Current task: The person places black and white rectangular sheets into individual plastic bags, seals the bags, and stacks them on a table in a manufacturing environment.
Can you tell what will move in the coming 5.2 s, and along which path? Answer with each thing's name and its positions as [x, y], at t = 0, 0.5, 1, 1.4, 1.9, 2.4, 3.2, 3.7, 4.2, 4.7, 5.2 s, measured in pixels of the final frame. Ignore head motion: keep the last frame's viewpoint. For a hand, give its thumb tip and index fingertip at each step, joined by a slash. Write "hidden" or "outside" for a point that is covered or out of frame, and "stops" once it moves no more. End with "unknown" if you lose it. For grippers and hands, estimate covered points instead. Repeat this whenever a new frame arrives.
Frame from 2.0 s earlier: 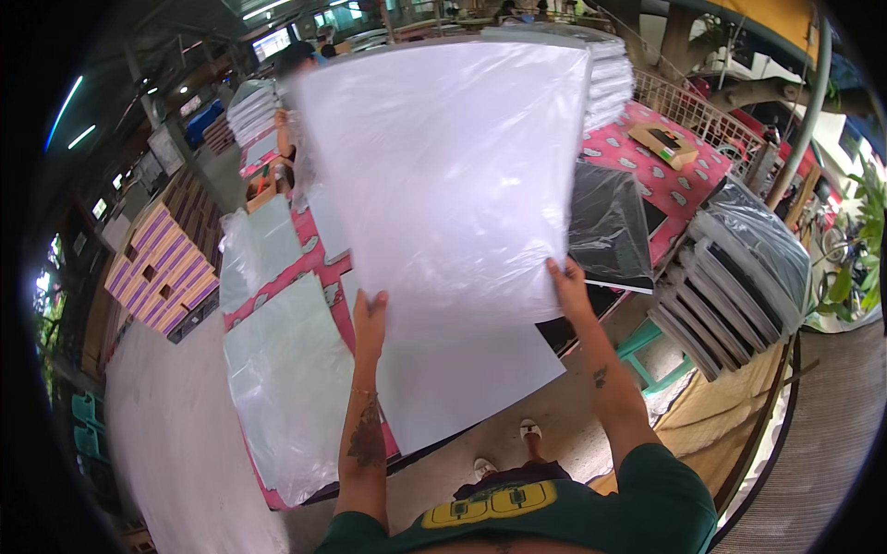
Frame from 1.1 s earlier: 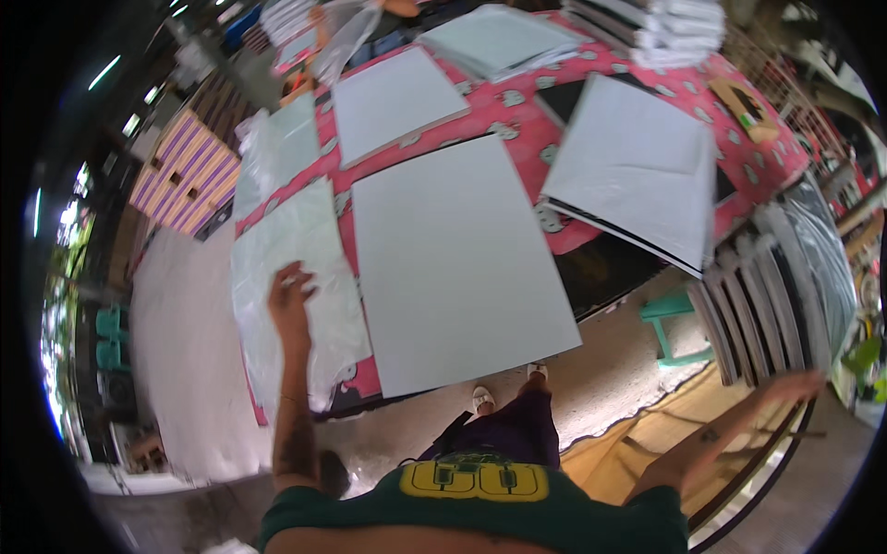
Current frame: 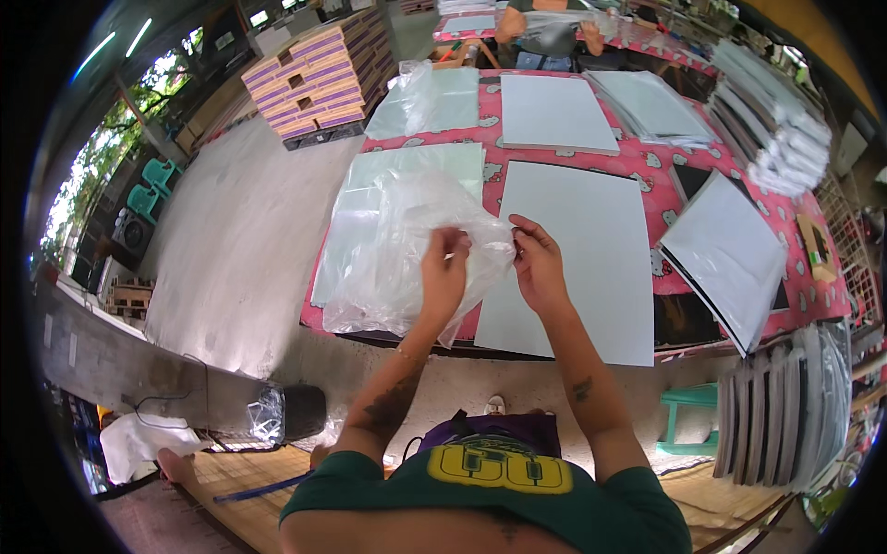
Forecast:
black and white rectangular sheet: [575, 256] [575, 256] [575, 256] [575, 256] [575, 256] [575, 256] [570, 262] [570, 303] [608, 118] [599, 132] [720, 168]
clear plastic bag: [437, 249] [478, 249] [544, 311] [583, 260] [552, 352] [597, 387] [570, 358] [571, 379] [610, 101] [599, 129] [724, 165]
left hand: [464, 241]/[460, 228] [529, 251]/[520, 252] [455, 300]/[467, 288] [497, 274]/[479, 244] [484, 321]/[502, 326] [478, 361]/[477, 376] [479, 353]/[470, 329] [442, 335]/[459, 306] [466, 166]/[469, 158] [501, 166]/[502, 153] [613, 201]/[616, 206]
right hand: [522, 230]/[512, 219] [560, 257]/[540, 250] [659, 303]/[653, 266] [681, 316]/[691, 310] [660, 393]/[643, 368] [676, 366]/[664, 357] [646, 376]/[656, 348] [700, 382]/[698, 364] [732, 216]/[726, 203] [680, 221]/[676, 215] [738, 284]/[731, 281]

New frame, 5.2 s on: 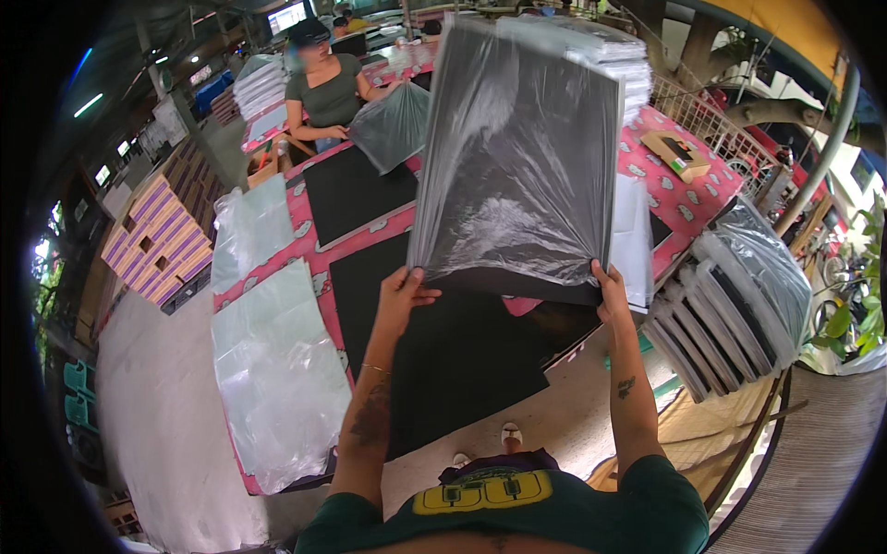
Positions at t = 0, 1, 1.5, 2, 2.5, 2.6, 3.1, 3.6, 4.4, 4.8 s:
black and white rectangular sheet: [520, 166] [572, 241] stops
clear plastic bag: [520, 163] [571, 241] stops
clear plastic bag: [284, 395] [336, 428] [400, 364] [367, 393] [376, 374] [395, 367] [410, 418] [438, 436] [453, 323] [513, 422]
left hand: [419, 273]/[428, 272] [304, 376]/[300, 383] [331, 424]/[309, 400] [375, 339]/[362, 298] [246, 295]/[240, 296] [264, 322]/[247, 317] [433, 402]/[430, 401] [321, 423]/[314, 418] [328, 405]/[316, 391] [378, 475]/[377, 466]
right hand: [596, 263]/[589, 262] [366, 380]/[361, 375] [459, 283]/[449, 309] [383, 348]/[380, 325] [524, 307]/[466, 303] [531, 321]/[474, 318] [484, 396]/[480, 396] [519, 375]/[508, 350] [588, 324]/[590, 308] [617, 321]/[578, 339]

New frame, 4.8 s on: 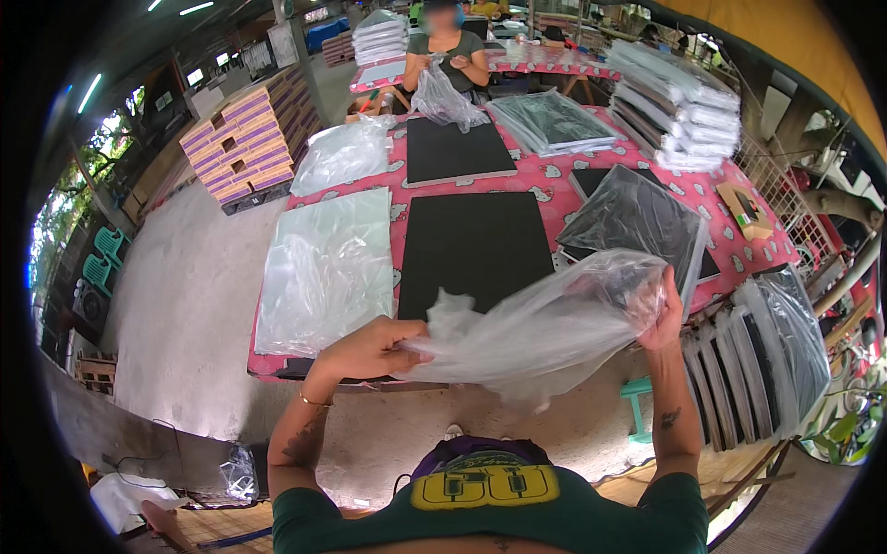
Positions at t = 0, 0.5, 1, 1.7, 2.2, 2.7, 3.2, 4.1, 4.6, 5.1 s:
black and white rectangular sheet: [475, 263] [475, 263] [475, 263] [479, 273] [445, 227] [452, 264] [468, 167] [522, 122] [649, 216] [651, 218]
black and white rectangular sheet: hidden hidden hidden hidden [546, 391] [479, 320] stops
clear plastic bag: [541, 330] [508, 346] [528, 373] [485, 364] [436, 268] [458, 348] [459, 109] [523, 120] [649, 216] [651, 218]
left hand: [402, 343]/[402, 339] [368, 315]/[398, 307] [387, 366]/[399, 363] [394, 383]/[391, 364] [347, 314]/[359, 295] [371, 385]/[369, 369] [311, 145]/[322, 128] [427, 205]/[430, 206] [555, 223]/[559, 229] [547, 249]/[538, 230]
right hand: [648, 289]/[611, 299] [604, 361]/[589, 358] [609, 370]/[593, 366] [573, 370]/[577, 346] [626, 297]/[605, 279] [587, 369]/[576, 360] [667, 150]/[656, 133] [586, 227]/[586, 223] [678, 279]/[683, 279] [594, 285]/[603, 256]

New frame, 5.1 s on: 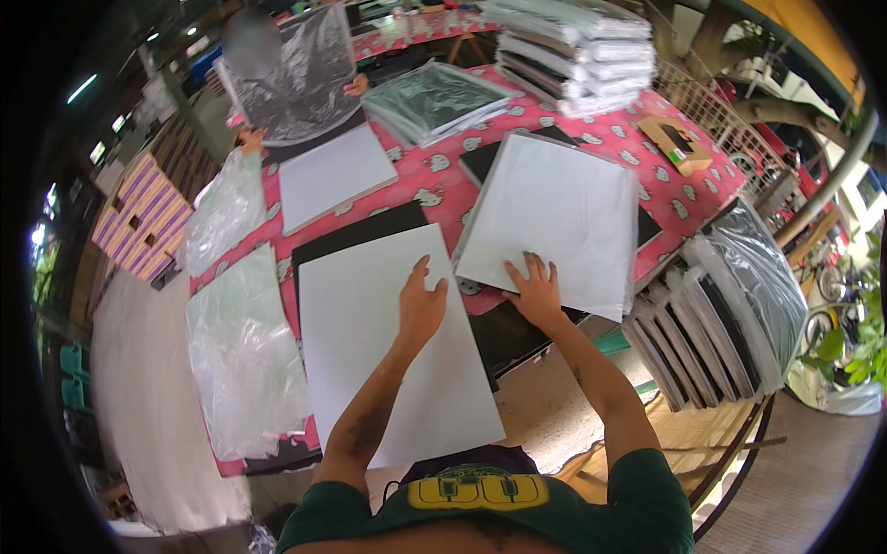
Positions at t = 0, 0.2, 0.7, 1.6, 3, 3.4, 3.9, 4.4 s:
black and white rectangular sheet: [554, 222] [533, 225] [514, 252] stops
black and white rectangular sheet: [392, 349] [386, 350] [377, 340] [349, 354] stops
clear plastic bag: [554, 222] [533, 225] [514, 252] stops
clear plastic bag: [247, 363] [247, 363] [249, 384] [301, 371] [385, 369] [466, 417] [384, 424] [408, 425]
clear plastic bag: hidden hidden hidden hidden [253, 392] [241, 377] [249, 406] [249, 406]
left hand: [437, 283]/[422, 262] [296, 377]/[284, 363] [287, 424]/[274, 411] [137, 401]/[140, 401] [191, 393]/[195, 394] [247, 430]/[245, 423] [295, 419]/[298, 414] [354, 454]/[357, 420]
right hand: [510, 295]/[511, 260] [503, 282]/[504, 250] [363, 411]/[352, 376] [420, 326]/[423, 320] [538, 329]/[511, 321] [492, 407]/[482, 384] [395, 448]/[393, 415] [432, 434]/[428, 419]

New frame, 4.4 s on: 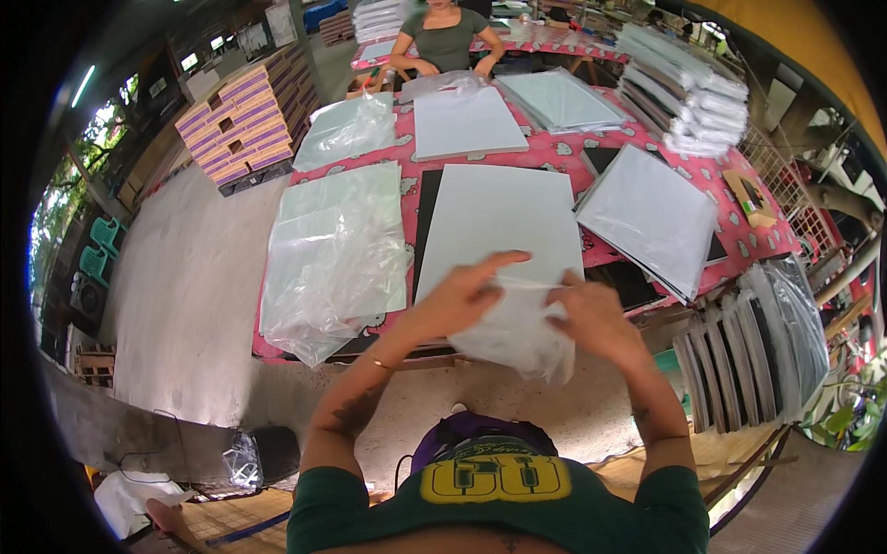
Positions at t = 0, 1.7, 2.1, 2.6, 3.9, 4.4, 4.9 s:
black and white rectangular sheet: [502, 242] [502, 242] [506, 253] [488, 277] [558, 164] [653, 213] [655, 213]
clear plastic bag: [516, 325] [488, 354] [501, 345] [491, 363] [558, 165] [652, 214] [654, 214]
left hand: [499, 302]/[525, 263] [396, 323]/[399, 317] [413, 329]/[407, 314] [367, 336]/[367, 306] [469, 191]/[470, 191] [582, 205]/[583, 210] [452, 225]/[448, 215]
right hand: [554, 321]/[556, 306] [595, 366]/[588, 355] [586, 348]/[592, 329] [614, 360]/[613, 336] [612, 229]/[613, 227] [685, 266]/[707, 266] [634, 264]/[639, 244]

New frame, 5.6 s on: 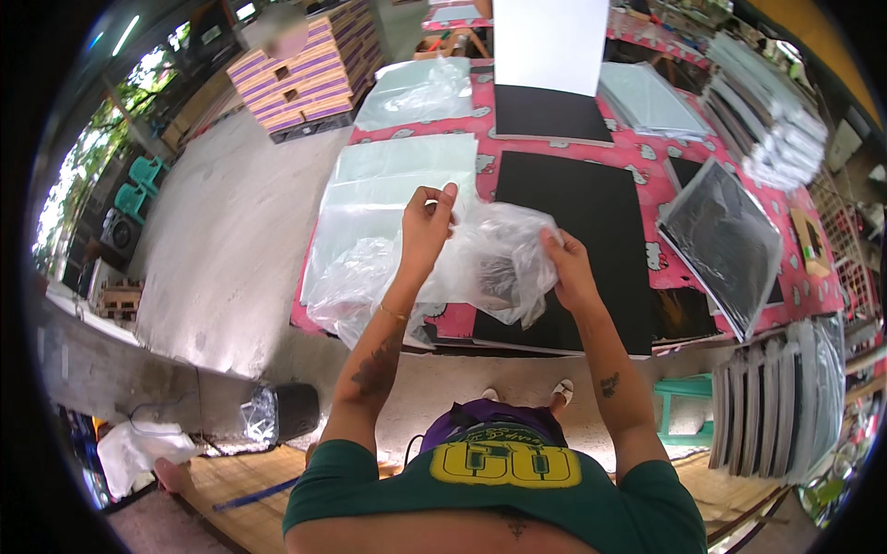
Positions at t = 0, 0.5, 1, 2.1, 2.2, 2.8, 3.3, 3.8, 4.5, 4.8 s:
black and white rectangular sheet: [568, 242] [568, 242] [568, 242] [568, 242] [568, 242] [568, 242] [568, 242] [577, 251] [614, 157] [623, 137]
clear plastic bag: [492, 256] [564, 266] [540, 312] [577, 222] [573, 236] [596, 345] [544, 363] [555, 350] [647, 87] [631, 116]
clear plastic bag: [360, 291] [360, 291] [360, 291] [360, 291] [360, 291] [360, 291] [360, 291] [360, 291] [517, 271] [554, 298]
left hand: [460, 195]/[452, 208] [585, 276]/[584, 264] [573, 330]/[569, 322] [491, 211]/[473, 196] [474, 218]/[459, 206] [469, 353]/[473, 352] [450, 338]/[464, 328] [473, 339]/[470, 322] [437, 83]/[449, 59] [496, 149]/[499, 146]
right hand: [537, 238]/[530, 238] [623, 258]/[636, 243] [616, 313]/[598, 308] [672, 289]/[681, 280] [674, 299]/[686, 295] [703, 336]/[684, 328] [661, 382]/[651, 378] [645, 368]/[656, 341] [798, 208]/[791, 185] [724, 219]/[717, 217]

